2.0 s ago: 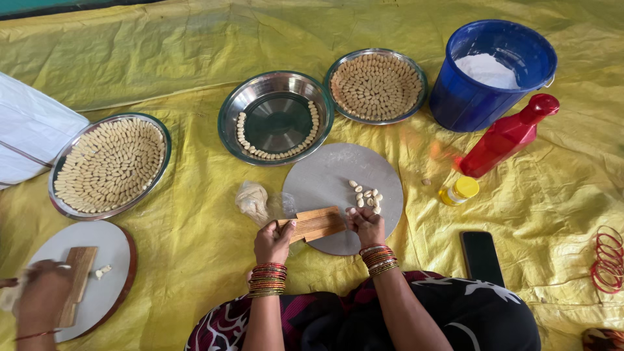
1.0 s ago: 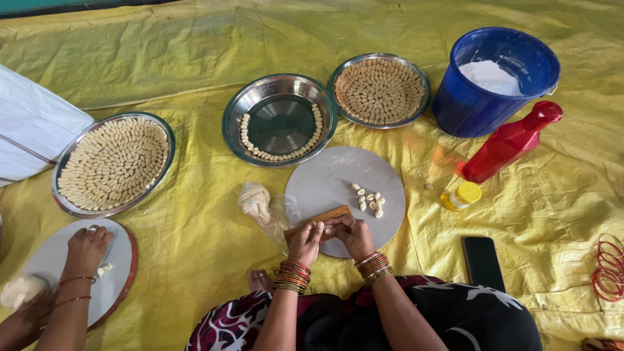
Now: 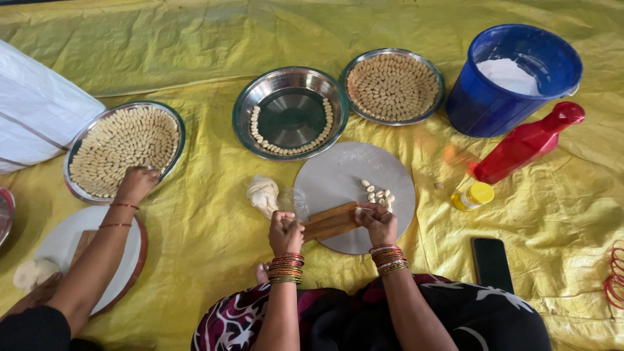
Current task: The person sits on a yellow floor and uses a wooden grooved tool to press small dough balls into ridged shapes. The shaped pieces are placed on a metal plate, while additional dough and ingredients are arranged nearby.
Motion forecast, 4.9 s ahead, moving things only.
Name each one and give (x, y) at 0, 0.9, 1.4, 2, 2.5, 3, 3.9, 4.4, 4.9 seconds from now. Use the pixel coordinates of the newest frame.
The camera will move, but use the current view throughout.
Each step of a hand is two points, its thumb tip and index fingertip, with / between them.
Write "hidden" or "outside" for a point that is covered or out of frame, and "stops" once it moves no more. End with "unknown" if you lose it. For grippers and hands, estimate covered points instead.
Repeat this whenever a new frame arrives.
small dough piece: hidden (355, 218) (339, 221) (344, 223) (351, 225) hidden hidden hidden hidden
left hand: (296, 221)/(293, 218) (317, 222)/(311, 228) (317, 222)/(311, 227) (316, 222)/(306, 227) (316, 224)/(306, 231) (312, 223)/(300, 234) (317, 212)/(315, 213) (329, 219)/(328, 212) (320, 222)/(302, 204)
right hand: (360, 211)/(360, 206) (361, 210)/(358, 213) (339, 220)/(340, 216) (347, 223)/(348, 220) (358, 226)/(357, 224) (348, 225)/(352, 220) (327, 243)/(319, 232) (336, 230)/(330, 226) (349, 217)/(346, 215)

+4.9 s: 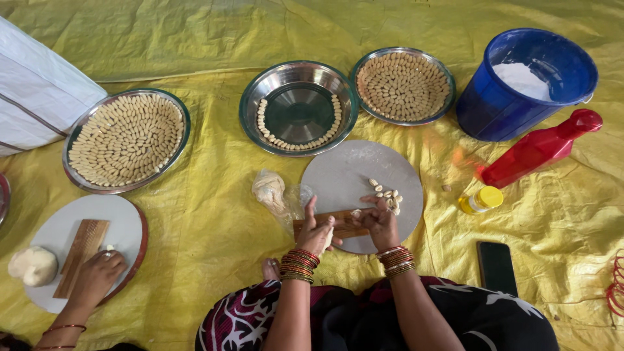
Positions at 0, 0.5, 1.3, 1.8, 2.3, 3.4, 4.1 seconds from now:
small dough piece: (356, 213) (357, 216) (361, 213) (364, 211) (344, 221) (357, 220) (366, 223)
left hand: (330, 218)/(312, 199) (298, 217)/(287, 215) (308, 222)/(293, 225) (318, 211)/(311, 224) (319, 212)/(311, 224) (320, 211)/(307, 226) (315, 215)/(302, 228)
right hand: (359, 214)/(357, 212) (363, 212)/(358, 213) (362, 215)/(359, 212) (370, 207)/(363, 207) (345, 220)/(344, 216) (364, 221)/(362, 219) (368, 220)/(367, 217)

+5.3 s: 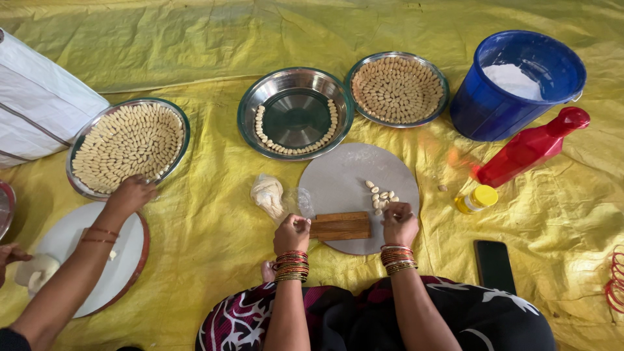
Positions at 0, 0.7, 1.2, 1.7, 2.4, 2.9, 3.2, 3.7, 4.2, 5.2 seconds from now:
palm-sized dough lump: hidden (328, 239) (331, 237) (331, 234) (304, 233) (303, 229) (302, 227) stops
small dough piece: hidden hidden hidden hidden (372, 203) (369, 207) hidden hidden hidden (354, 223)
left hand: (308, 221)/(304, 225) (327, 207)/(309, 199) (338, 215)/(331, 209) (336, 214)/(329, 203) (289, 207)/(298, 212) (306, 225)/(286, 220) (310, 224)/(299, 233) (318, 213)/(308, 224) stops
right hand: (389, 211)/(389, 207) (333, 238)/(325, 227) (336, 231)/(336, 227) (336, 225)/(336, 224) (379, 205)/(376, 198) (374, 203)/(371, 203) (369, 205)/(367, 204) (367, 212)/(365, 207) (343, 220)/(341, 217) (360, 222)/(360, 219)

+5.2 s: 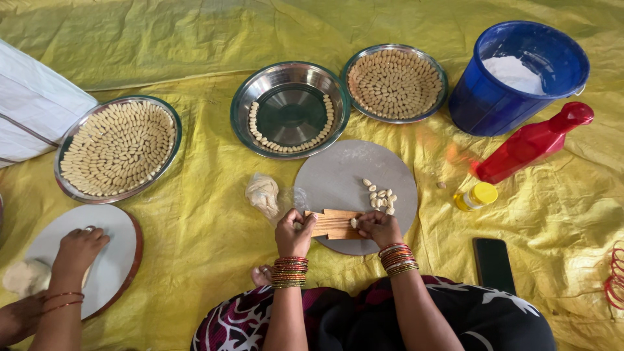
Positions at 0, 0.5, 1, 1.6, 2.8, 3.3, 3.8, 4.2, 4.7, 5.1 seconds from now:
palm-sized dough lump: (297, 226) hidden hidden hidden hidden (330, 234) (333, 234) (316, 228) (295, 221) (293, 221)
left hand: (315, 214)/(305, 226) (311, 212)/(302, 226) (302, 219)/(291, 219) (309, 218)/(302, 213) (335, 209)/(331, 211) (335, 215)/(326, 203) (333, 221)/(325, 204) (300, 209)/(310, 208) (305, 212)/(292, 205) (304, 224)/(282, 213)
right hand: (360, 222)/(360, 220) (370, 215)/(363, 217) (393, 202)/(385, 199) (395, 203)/(391, 196) (332, 234)/(329, 230) (336, 222)/(333, 220) (357, 211)/(355, 206) (370, 205)/(367, 202) (378, 201)/(379, 196) (380, 198)/(376, 197)

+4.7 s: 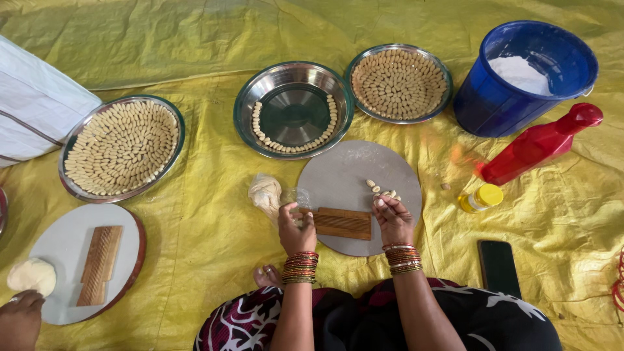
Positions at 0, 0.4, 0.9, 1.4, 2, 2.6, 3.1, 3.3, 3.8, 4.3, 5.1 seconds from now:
small dough piece: (377, 200) (377, 205) (375, 208) (370, 205) (358, 211) (344, 217) (350, 217) (353, 217) (357, 218) hidden hidden
left hand: (309, 213)/(296, 206) (308, 226)/(286, 214) (311, 222)/(293, 216) (308, 208)/(304, 216) (311, 209)/(307, 216) (320, 211)/(315, 219) (319, 212)/(313, 220) (319, 212)/(313, 221) (318, 214)/(312, 222) (313, 211)/(308, 216) (295, 214)/(290, 208)
right hand: (382, 203)/(383, 198) (384, 200)/(380, 199) (382, 201)/(372, 204) (374, 205)/(369, 198) (363, 209)/(362, 207) (347, 218)/(346, 213) (355, 216)/(355, 214) (358, 217)/(358, 215) (364, 218)/(364, 217) (356, 216)/(358, 215) (386, 208)/(381, 203)

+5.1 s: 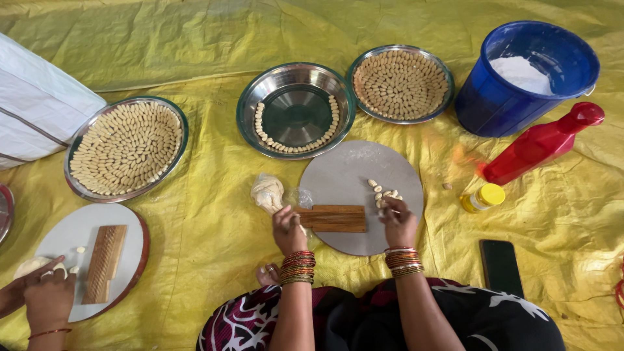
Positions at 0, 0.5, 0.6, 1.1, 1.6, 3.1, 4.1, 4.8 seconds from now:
palm-sized dough lump: (302, 230) (332, 236) (330, 235) (336, 234) (336, 232) hidden (303, 223) (303, 223)
small dough piece: hidden hidden hidden hidden hidden (367, 214) hidden (352, 215)
left hand: (296, 213)/(290, 207) (329, 208)/(312, 201) (327, 208)/(327, 207) (338, 213)/(332, 207) (339, 215)/(329, 206) (301, 219)/(283, 210) (318, 211)/(314, 213) (319, 211)/(313, 214)
right hand: (386, 208)/(381, 203) (335, 235)/(330, 230) (334, 235)/(331, 229) (341, 230)/(336, 224) (341, 223)/(343, 218) (371, 204)/(365, 207) (366, 209)/(366, 204) (354, 215)/(355, 211)

